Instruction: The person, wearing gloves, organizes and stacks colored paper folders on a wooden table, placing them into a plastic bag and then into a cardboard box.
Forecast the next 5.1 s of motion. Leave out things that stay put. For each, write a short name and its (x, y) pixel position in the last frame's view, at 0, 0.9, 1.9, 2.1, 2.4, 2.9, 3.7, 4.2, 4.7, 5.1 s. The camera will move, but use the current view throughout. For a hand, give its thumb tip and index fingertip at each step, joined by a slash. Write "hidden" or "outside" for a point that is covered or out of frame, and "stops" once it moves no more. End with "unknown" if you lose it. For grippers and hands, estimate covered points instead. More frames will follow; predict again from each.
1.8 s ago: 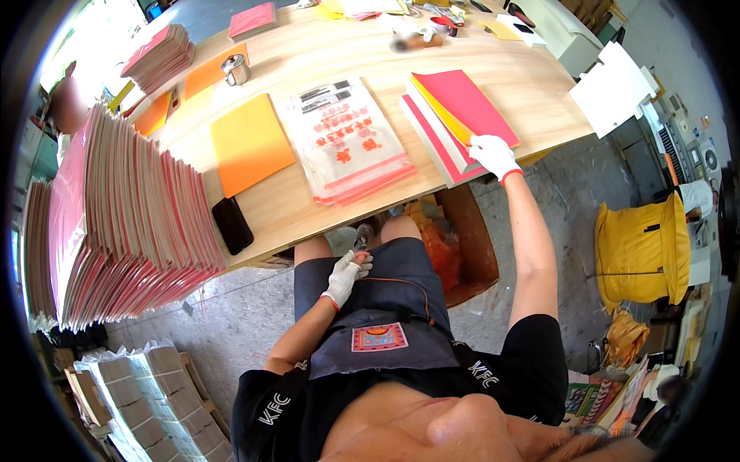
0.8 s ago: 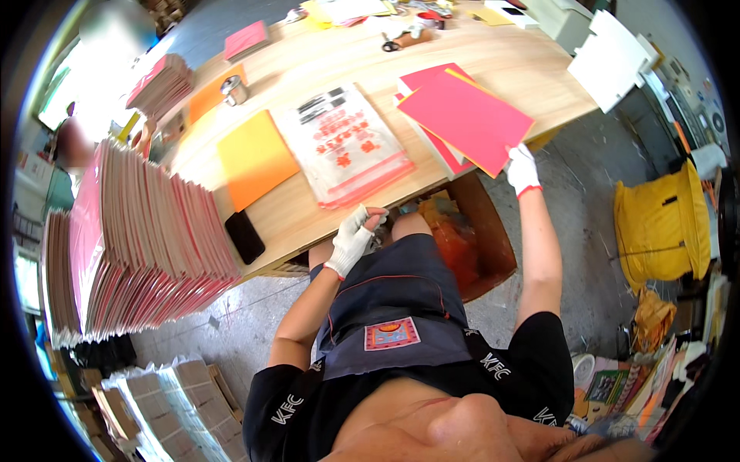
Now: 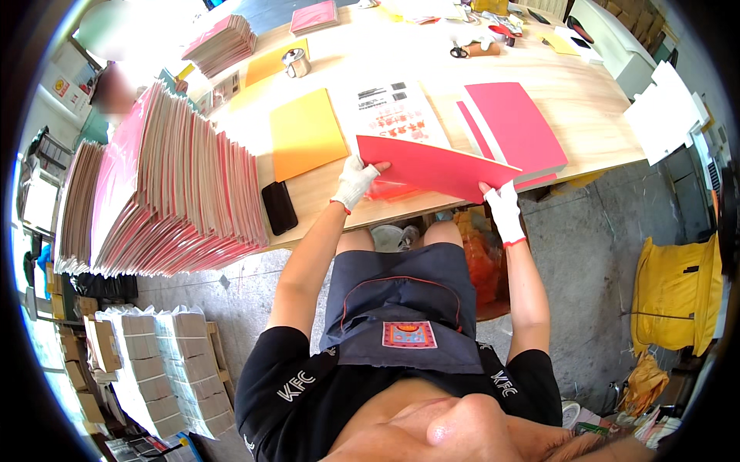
pink-topped set of colored paper: (436, 169) (451, 239) (456, 212) (449, 214) (442, 225) (397, 166) stops
clear plastic bag with red print: (393, 121) (393, 121) (409, 137) (405, 137) (393, 144) (394, 169) (386, 174) (412, 177) (404, 178) (411, 181)
left hand: (388, 164)/(386, 155) (384, 182)/(387, 173) (381, 179)/(395, 165) (395, 193)/(380, 173) (427, 221)/(424, 208) (407, 237)/(414, 231) (364, 233)/(370, 235) (347, 230)/(351, 235) (361, 225)/(364, 227) (357, 228)/(361, 233)
right hand: (485, 184)/(491, 172) (514, 253)/(505, 244) (497, 247)/(493, 237) (490, 255)/(485, 245) (484, 265)/(477, 256) (433, 222)/(420, 216) (421, 225)/(423, 225) (448, 218)/(442, 207) (492, 231)/(484, 227) (429, 240)/(421, 239)

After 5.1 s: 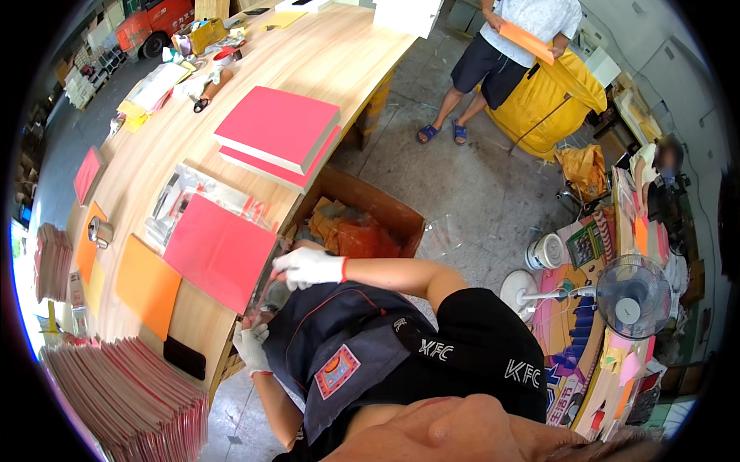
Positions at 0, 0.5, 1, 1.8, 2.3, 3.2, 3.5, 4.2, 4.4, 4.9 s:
pink-topped set of colored paper: (222, 251) (222, 252) (222, 257) (227, 261) (153, 288) hidden hidden hidden hidden hidden
clear plastic bag with red print: (227, 253) (225, 254) (225, 260) (229, 263) (153, 288) hidden hidden hidden hidden hidden
stack of orange paper: (527, 43) (527, 43) (527, 43) (527, 43) (527, 43) (527, 43) (527, 43) (138, 283) stops
left hand: (242, 317)/(249, 317) (243, 317)/(250, 316) (248, 327)/(247, 326) (243, 322)/(239, 322) (202, 384)/(181, 374) outside (211, 366)/(194, 359) (157, 300)/(160, 291) (165, 310)/(170, 301) (166, 303)/(171, 308)
right hand: (287, 277)/(281, 281) (256, 318)/(251, 313) (386, 231)/(392, 233) (286, 238)/(292, 240) (234, 276)/(243, 282) (236, 383)/(242, 387) (251, 348)/(262, 351) (254, 311)/(263, 318) (252, 307)/(261, 314) (265, 307)/(272, 314)

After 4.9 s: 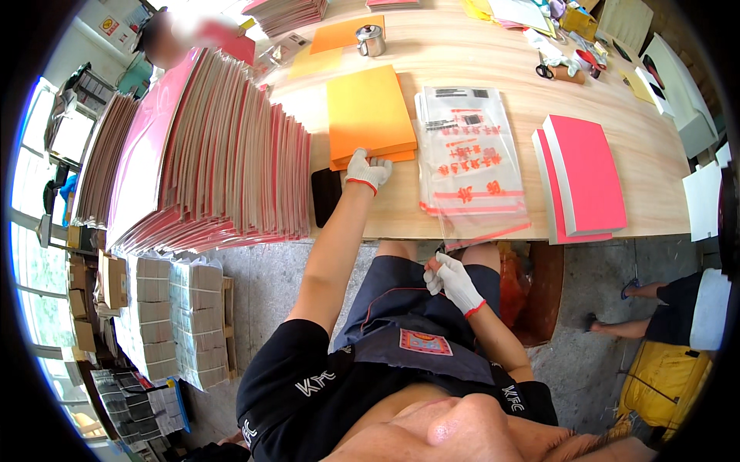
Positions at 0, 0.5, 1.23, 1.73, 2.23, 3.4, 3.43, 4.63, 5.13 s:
orange paper sheet: hidden hidden hidden hidden hidden (367, 114) (367, 114) (368, 110) (431, 66)
left hand: (367, 149)/(367, 157) (361, 144)/(365, 143) (357, 148)/(364, 147) (358, 150)/(365, 145) (358, 148)/(367, 146) (375, 161)/(371, 145) (374, 160)/(371, 144) (384, 141)/(380, 137) (437, 93)/(436, 85)
right hand: (433, 260)/(429, 269) (432, 210)/(424, 215) (411, 139)/(407, 136) (407, 135)/(402, 138) (406, 138)/(396, 141) (420, 176)/(409, 179) (425, 183)/(414, 186) (585, 219)/(592, 218) (599, 215)/(604, 204)

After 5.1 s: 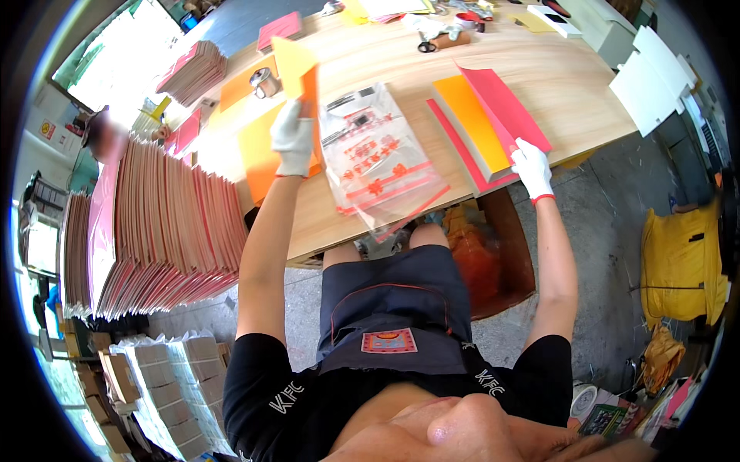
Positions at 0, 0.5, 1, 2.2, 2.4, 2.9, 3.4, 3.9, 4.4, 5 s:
pink-topped set of colored paper: (506, 110) (538, 100) (484, 116) (498, 116) (499, 115) (500, 116) (499, 119) (499, 138) (503, 126) (403, 167)
orange paper sheet: (298, 87) (479, 124) (536, 157) (473, 127) (473, 126) (473, 126) (470, 126) (483, 161) (487, 148) hidden
left hand: (312, 107)/(310, 101) (527, 174)/(526, 160) (385, 218)/(382, 198) (372, 208)/(369, 198) (370, 209)/(372, 196) (371, 209)/(372, 197) (368, 205)/(376, 187) (330, 174)/(326, 148) (334, 177)/(321, 151) (346, 176)/(342, 166)
right hand: (518, 151)/(521, 141) (555, 133)/(553, 121) (490, 166)/(493, 160) (499, 160)/(509, 161) (500, 158)/(510, 159) (500, 158)/(510, 159) (500, 158)/(500, 144) (525, 185)/(538, 173) (544, 158)/(540, 154) (450, 176)/(453, 164)

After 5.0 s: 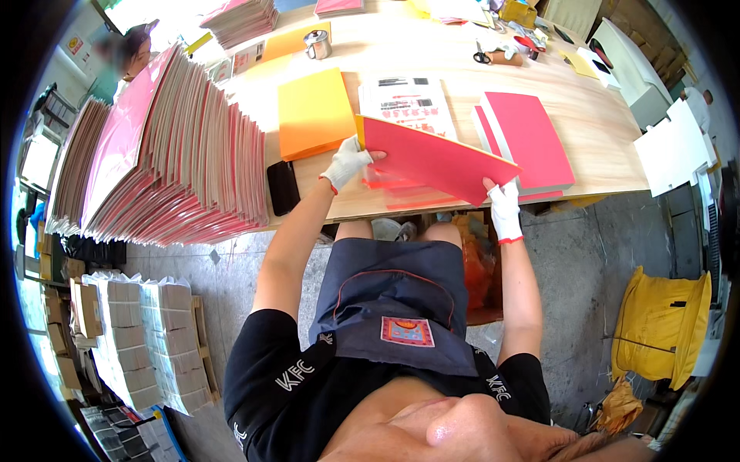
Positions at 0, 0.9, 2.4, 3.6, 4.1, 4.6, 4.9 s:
pink-topped set of colored paper: (439, 161) (457, 264) (465, 247) (457, 225) (437, 232) (414, 165) (412, 163)
clear plastic bag with red print: (407, 115) (407, 115) (418, 141) (417, 140) (413, 149) (415, 170) (411, 168)
left hand: (385, 154)/(383, 144) (402, 193)/(405, 181) (400, 183)/(405, 175) (399, 194)/(400, 166) (426, 227)/(426, 221) (402, 235)/(408, 235) (375, 223)/(379, 228)
right hand: (484, 179)/(488, 169) (520, 283)/(509, 270) (510, 281)/(506, 266) (489, 271)/(487, 258) (461, 280)/(459, 272) (425, 231)/(417, 226) (390, 231)/(391, 227)

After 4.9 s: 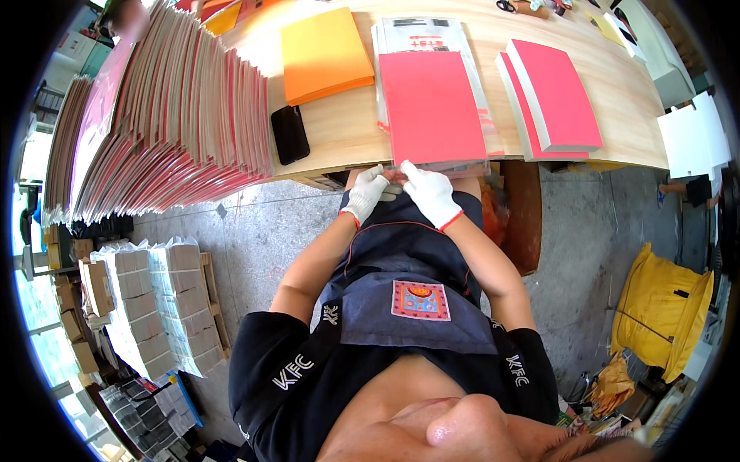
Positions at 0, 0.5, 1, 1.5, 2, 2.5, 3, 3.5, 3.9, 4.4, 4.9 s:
pink-topped set of colored paper: (431, 106) (436, 113) (430, 119) (428, 122) (153, 79) (101, 105) stops
clear plastic bag with red print: (432, 112) (437, 119) (430, 120) (428, 122) (153, 79) (101, 105) stops
orange paper sheet: hidden hidden hidden hidden hidden (317, 52) (317, 52) (326, 48) (322, 48) (552, 76) (540, 101)
pink paper sheet: (557, 91) (557, 91) (557, 91) (557, 91) (557, 91) (557, 91) (557, 91) (560, 86) (559, 86) (617, 83) (567, 89)
left hand: (390, 170)/(395, 175) (386, 180)/(387, 177) (391, 179)/(388, 177) (386, 164)/(391, 153) (93, 200)/(86, 171) (95, 239)/(75, 237) (349, 94)/(346, 75) (339, 84)/(335, 67) (310, 54)/(309, 56) (559, 106)/(557, 103) (489, 171)/(492, 149)
right hand: (406, 179)/(408, 175) (528, 226)/(529, 223) (476, 184)/(480, 172) (480, 174)/(474, 183) (282, 60)/(295, 87) (270, 129)/(270, 145) (546, 124)/(563, 120) (565, 129)/(569, 135) (567, 128)/(565, 118) (619, 144)/(627, 128) (526, 120)/(545, 115)

